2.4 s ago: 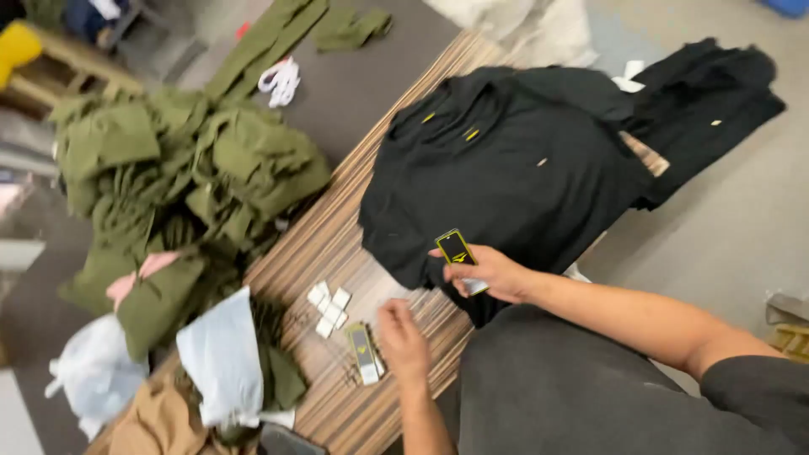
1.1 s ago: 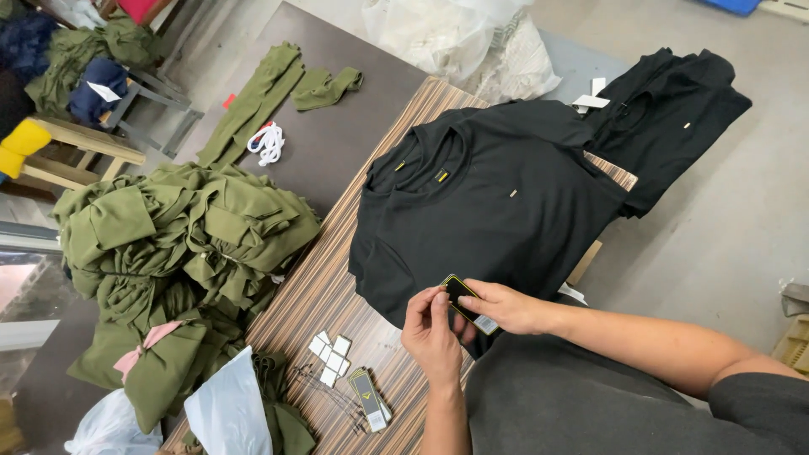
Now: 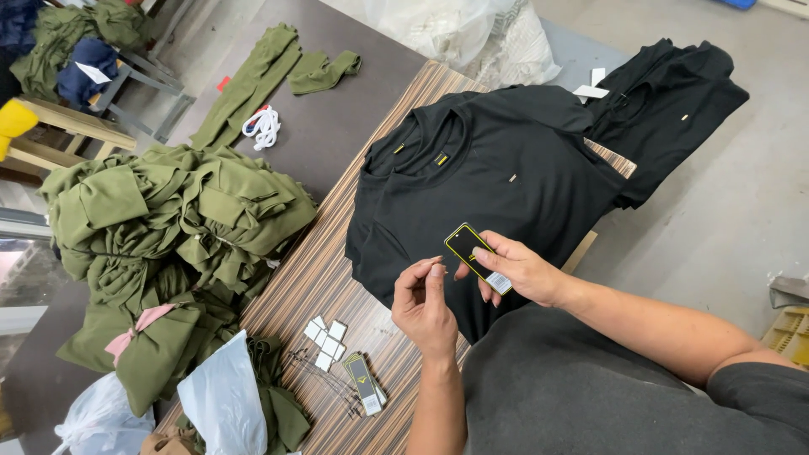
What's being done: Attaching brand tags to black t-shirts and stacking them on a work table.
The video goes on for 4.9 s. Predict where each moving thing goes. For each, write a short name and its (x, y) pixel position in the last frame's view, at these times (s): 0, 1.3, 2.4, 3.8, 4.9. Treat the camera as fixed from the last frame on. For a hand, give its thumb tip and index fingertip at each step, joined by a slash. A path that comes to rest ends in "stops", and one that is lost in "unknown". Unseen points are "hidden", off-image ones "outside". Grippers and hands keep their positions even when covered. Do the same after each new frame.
black and yellow brand tag: (478, 258) (485, 264) (480, 268) (505, 247) (500, 210)
thin black tag string: (439, 263) (452, 253) (439, 347) (490, 219) (474, 200)
left hand: (437, 266)/(430, 265) (456, 255)/(450, 260) (457, 256)/(455, 261) (491, 231)/(490, 222) (461, 209)/(454, 199)
right hand: (474, 247)/(459, 254) (482, 257)/(469, 265) (473, 269)/(466, 276) (498, 242)/(491, 252) (487, 175)/(485, 181)

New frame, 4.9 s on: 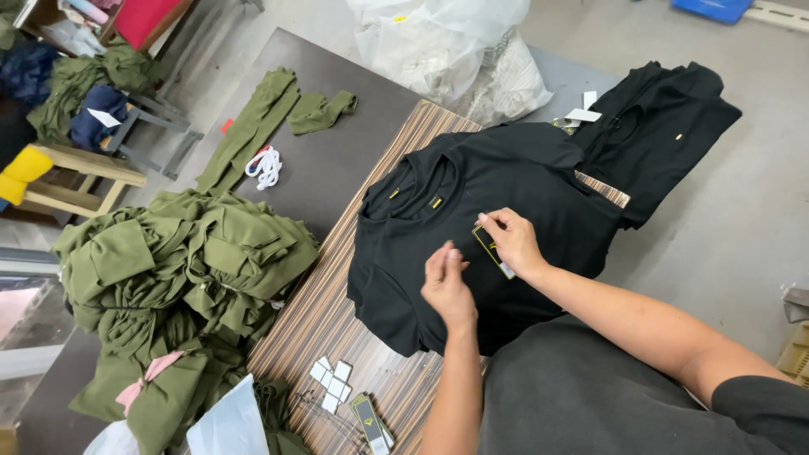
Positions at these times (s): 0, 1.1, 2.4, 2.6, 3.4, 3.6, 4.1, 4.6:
black and yellow brand tag: (494, 250) (487, 241) (480, 235) stops
thin black tag string: (468, 243) (462, 247) (444, 222) stops
left hand: (455, 252)/(448, 243) (438, 239)/(431, 236) (426, 223)/(423, 220) (422, 216)/(418, 217) (428, 207)/(428, 216) (427, 210)/(428, 219) (430, 223)/(419, 215) (433, 219)/(424, 214)
right hand: (480, 216)/(478, 222) (469, 211)/(467, 211) (447, 197)/(448, 201) (438, 198)/(447, 199) (433, 200)/(447, 201) (432, 206)/(446, 202) (432, 199)/(450, 200) (431, 197)/(448, 199)

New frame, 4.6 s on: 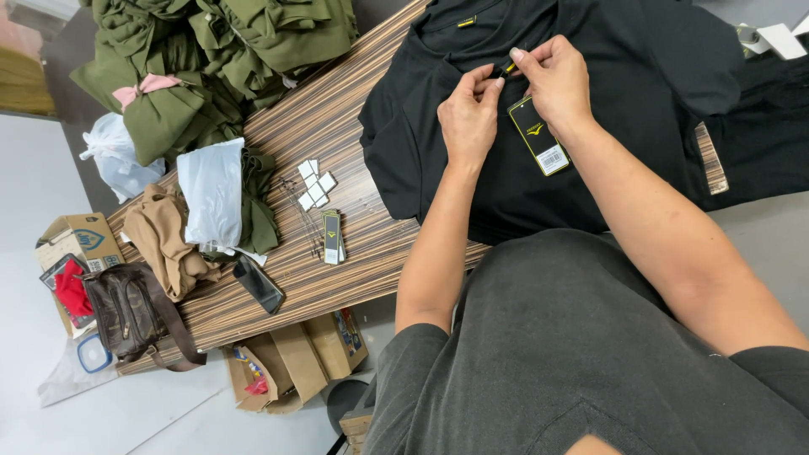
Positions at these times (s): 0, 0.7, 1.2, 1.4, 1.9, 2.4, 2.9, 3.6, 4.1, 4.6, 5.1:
thin black tag string: (508, 83) (511, 85) (510, 86) (511, 84) (514, 80) (523, 63) (533, 64) (533, 67) (529, 67) (526, 69) (527, 73)
left hand: (497, 81)/(491, 67) (497, 94)/(486, 69) (496, 87)/(492, 71) (500, 84)/(494, 63) (504, 83)/(499, 68) (513, 57)/(518, 53) (530, 56)/(532, 62) (530, 62)/(534, 64) (526, 54)/(527, 60) (525, 59)/(526, 66) (523, 62)/(524, 69)
right hand: (513, 49)/(530, 65) (511, 58)/(529, 67) (515, 55)/(532, 65) (511, 59)/(528, 67) (513, 51)/(532, 64) (512, 58)/(535, 69) (519, 61)/(536, 71) (519, 62)/(535, 70) (517, 64)/(535, 74) stops

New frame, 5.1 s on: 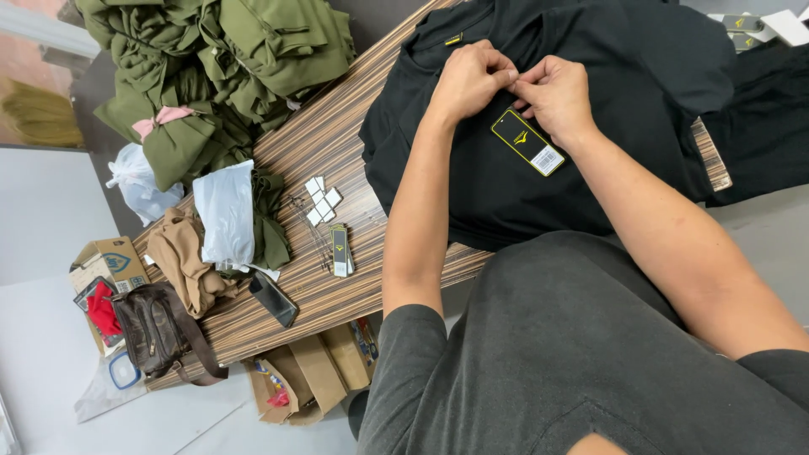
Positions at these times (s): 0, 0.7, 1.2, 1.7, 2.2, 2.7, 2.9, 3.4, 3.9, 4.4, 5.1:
thin black tag string: (516, 83) (511, 93) (515, 96) (510, 99) stops
left hand: (513, 73)/(514, 79) (513, 81)/(504, 85) (519, 87)/(509, 90) (490, 107)/(487, 98) (488, 174)/(477, 163) (491, 186)/(484, 167) (500, 211)/(485, 187) (490, 232)/(473, 209) stops
right hand: (504, 78)/(523, 86) (515, 93)/(510, 87) (518, 95)/(513, 91) (535, 118)/(544, 94) (542, 160)/(549, 142) (626, 159)/(666, 121) (624, 160)/(664, 120) (636, 157)/(675, 118) (644, 155)/(674, 120) (645, 155)/(671, 120) (653, 156)/(673, 122)

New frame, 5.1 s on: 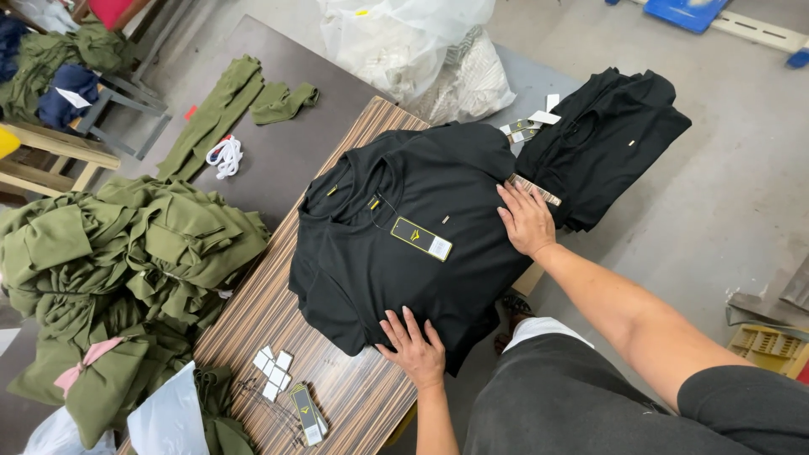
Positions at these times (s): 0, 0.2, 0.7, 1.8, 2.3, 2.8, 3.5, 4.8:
left hand: (425, 320)/(403, 308) (425, 321)/(403, 309) (429, 327)/(406, 312) (425, 334)/(405, 314) stops

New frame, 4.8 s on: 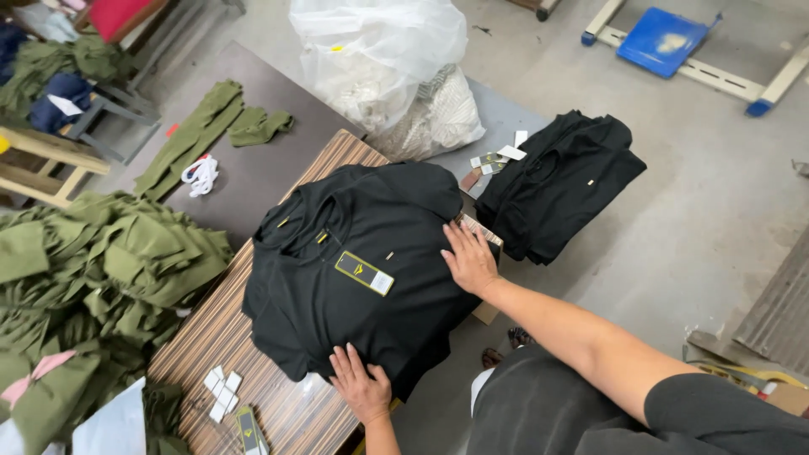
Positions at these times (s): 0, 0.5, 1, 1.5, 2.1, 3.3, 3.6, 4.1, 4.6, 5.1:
black and yellow brand tag: (364, 273) (364, 273) (362, 275) hidden hidden hidden (563, 177) stops
black t-shirt: (365, 278) (365, 278) (377, 290) (472, 290) (613, 168) (565, 163) (565, 194) stops
left hand: (367, 367)/(347, 345) (357, 375)/(339, 381) (332, 396)/(341, 376) (329, 370)/(327, 364) (460, 240)/(464, 251) (541, 230)/(526, 229) (556, 310)/(557, 319) (562, 262)/(557, 265) outside (352, 323)/(349, 319)
right hand: (443, 251)/(445, 224) (471, 250)/(477, 245) (473, 258)/(468, 256) (603, 165)/(585, 158) outside (677, 111)/(688, 101) (712, 237)/(728, 242) (662, 222)/(660, 222) (575, 193)/(565, 187) (434, 264)/(440, 256)

